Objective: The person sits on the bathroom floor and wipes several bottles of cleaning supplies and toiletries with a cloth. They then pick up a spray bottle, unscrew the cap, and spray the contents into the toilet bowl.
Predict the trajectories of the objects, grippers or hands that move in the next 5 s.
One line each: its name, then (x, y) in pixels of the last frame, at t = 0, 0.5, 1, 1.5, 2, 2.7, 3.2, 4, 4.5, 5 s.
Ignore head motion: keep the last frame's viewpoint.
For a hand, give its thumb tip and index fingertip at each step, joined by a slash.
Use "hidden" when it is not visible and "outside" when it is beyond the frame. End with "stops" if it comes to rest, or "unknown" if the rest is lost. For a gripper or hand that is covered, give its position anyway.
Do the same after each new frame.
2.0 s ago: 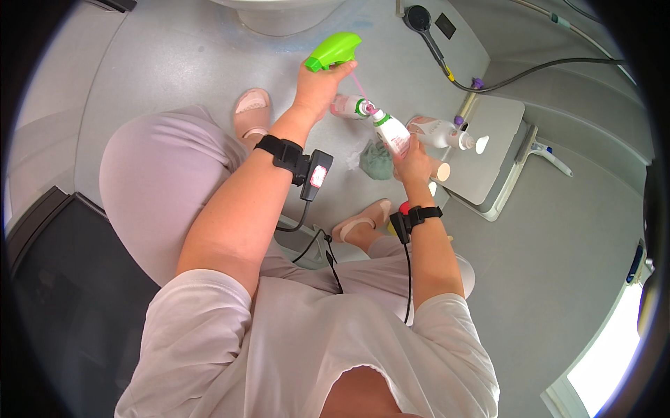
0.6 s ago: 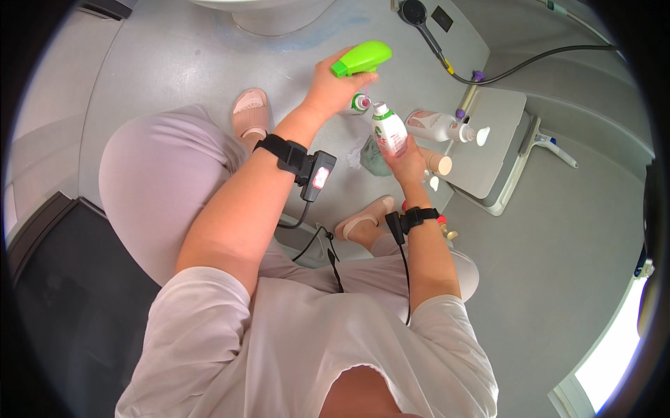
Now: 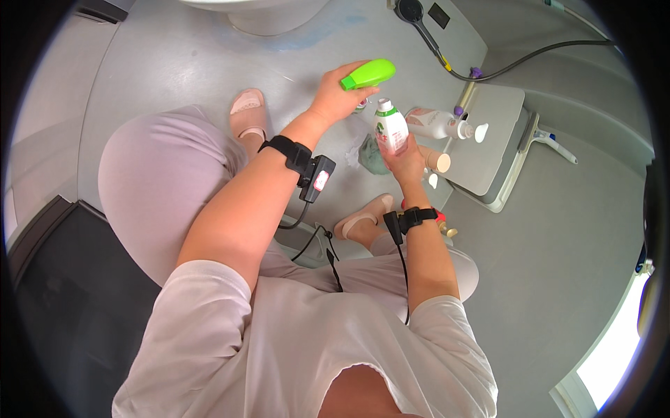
green trigger spray head: (368, 73) (372, 77) (372, 59) (379, 62) (380, 64) (381, 65) (381, 65) (383, 65) (382, 64) hidden
right hand: (380, 145)/(402, 137) (376, 151)/(397, 141) (374, 146)/(394, 137) (382, 143)/(406, 131) (384, 144)/(406, 131) (389, 146)/(407, 132) (392, 148)/(409, 129) (394, 147)/(410, 130) (386, 142)/(410, 132) (388, 144)/(411, 130)

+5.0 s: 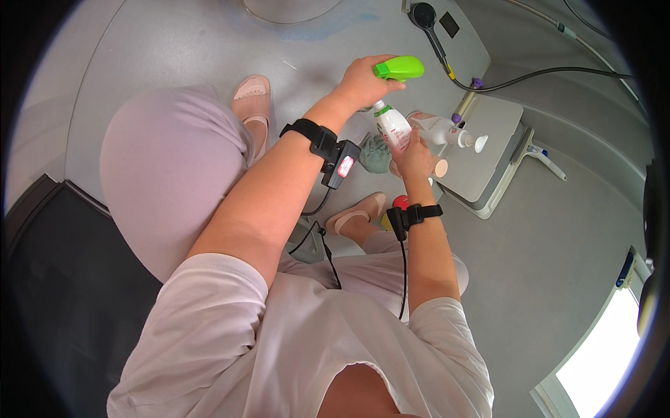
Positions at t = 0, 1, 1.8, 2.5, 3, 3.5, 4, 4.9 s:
right hand: (389, 144)/(413, 133) (388, 142)/(416, 130) (376, 148)/(396, 139) (380, 147)/(399, 138) (385, 144)/(408, 134) (392, 144)/(413, 131) stops

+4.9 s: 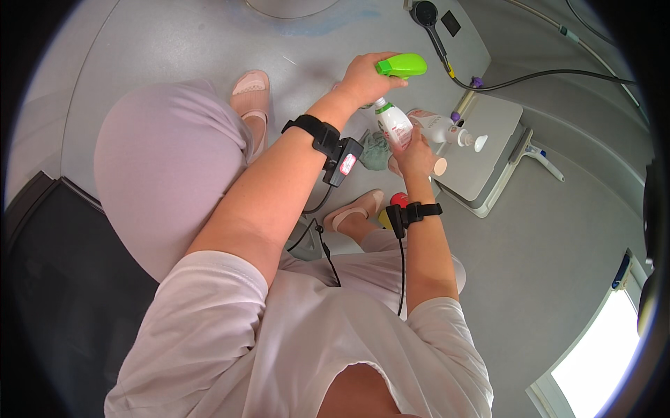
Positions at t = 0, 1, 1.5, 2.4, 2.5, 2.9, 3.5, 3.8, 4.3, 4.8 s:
green trigger spray head: (402, 66) (402, 64) (401, 70) (396, 66) (397, 65) (397, 66) (397, 66) (397, 66) (404, 73) (381, 83)
white and pink cleaner bottle with green band: (396, 125) (391, 129) (391, 130) (393, 126) (394, 126) (395, 126) (395, 126) (392, 131) (402, 141) (470, 175)
right hand: (393, 143)/(415, 128) (377, 150)/(396, 137) (378, 151)/(397, 139) (390, 144)/(409, 130) (392, 146)/(410, 132) (392, 144)/(412, 131) (389, 144)/(409, 134) (380, 148)/(395, 133) (387, 158)/(405, 140) (449, 190)/(466, 170)

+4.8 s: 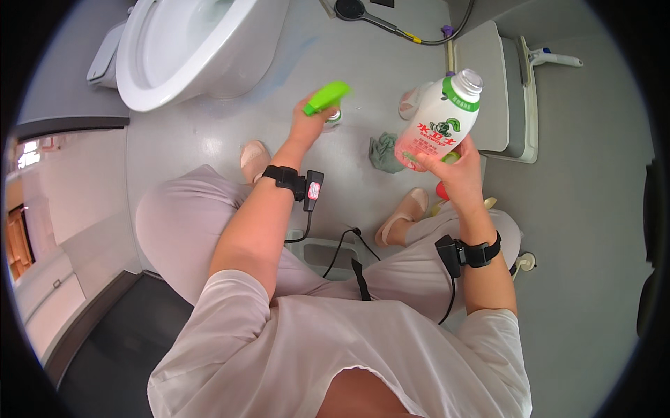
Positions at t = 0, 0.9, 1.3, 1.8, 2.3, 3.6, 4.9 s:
green trigger spray head: (327, 97) (307, 98) (323, 87) (327, 83) stops
white and pink cleaner bottle with green band: (437, 124) (422, 131) (375, 133) (376, 129) stops
left hand: (336, 107)/(330, 89) (322, 105)/(316, 98) (332, 99)/(324, 82) (335, 96)/(329, 77) stops
right hand: (419, 154)/(433, 122) (411, 162)/(431, 125) (376, 156)/(390, 134) (379, 146)/(394, 120) (386, 144)/(397, 120) (391, 141)/(396, 118) (379, 149)/(393, 128)

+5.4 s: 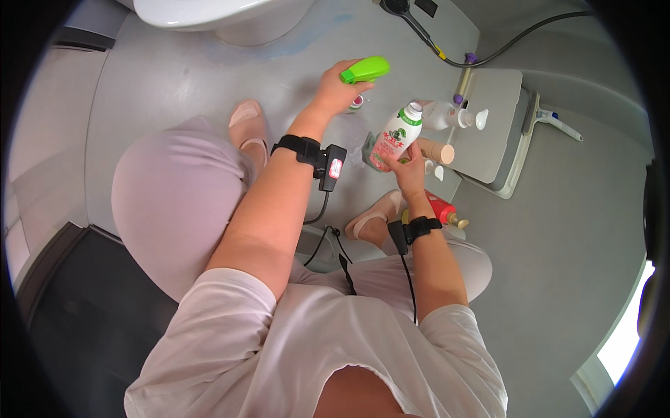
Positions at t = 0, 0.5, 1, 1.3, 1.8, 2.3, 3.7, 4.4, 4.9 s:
white and pink cleaner bottle with green band: (396, 137) (392, 140) (385, 130) (386, 125) (391, 124) (391, 125) (385, 128) (386, 131) (387, 124)
right hand: (384, 155)/(398, 134) (382, 160)/(398, 138) (378, 151)/(397, 135) (383, 142)/(404, 129) (393, 144)/(410, 125) (394, 143)/(411, 126) (375, 151)/(390, 129) (378, 154)/(396, 138) (387, 146)/(405, 127)

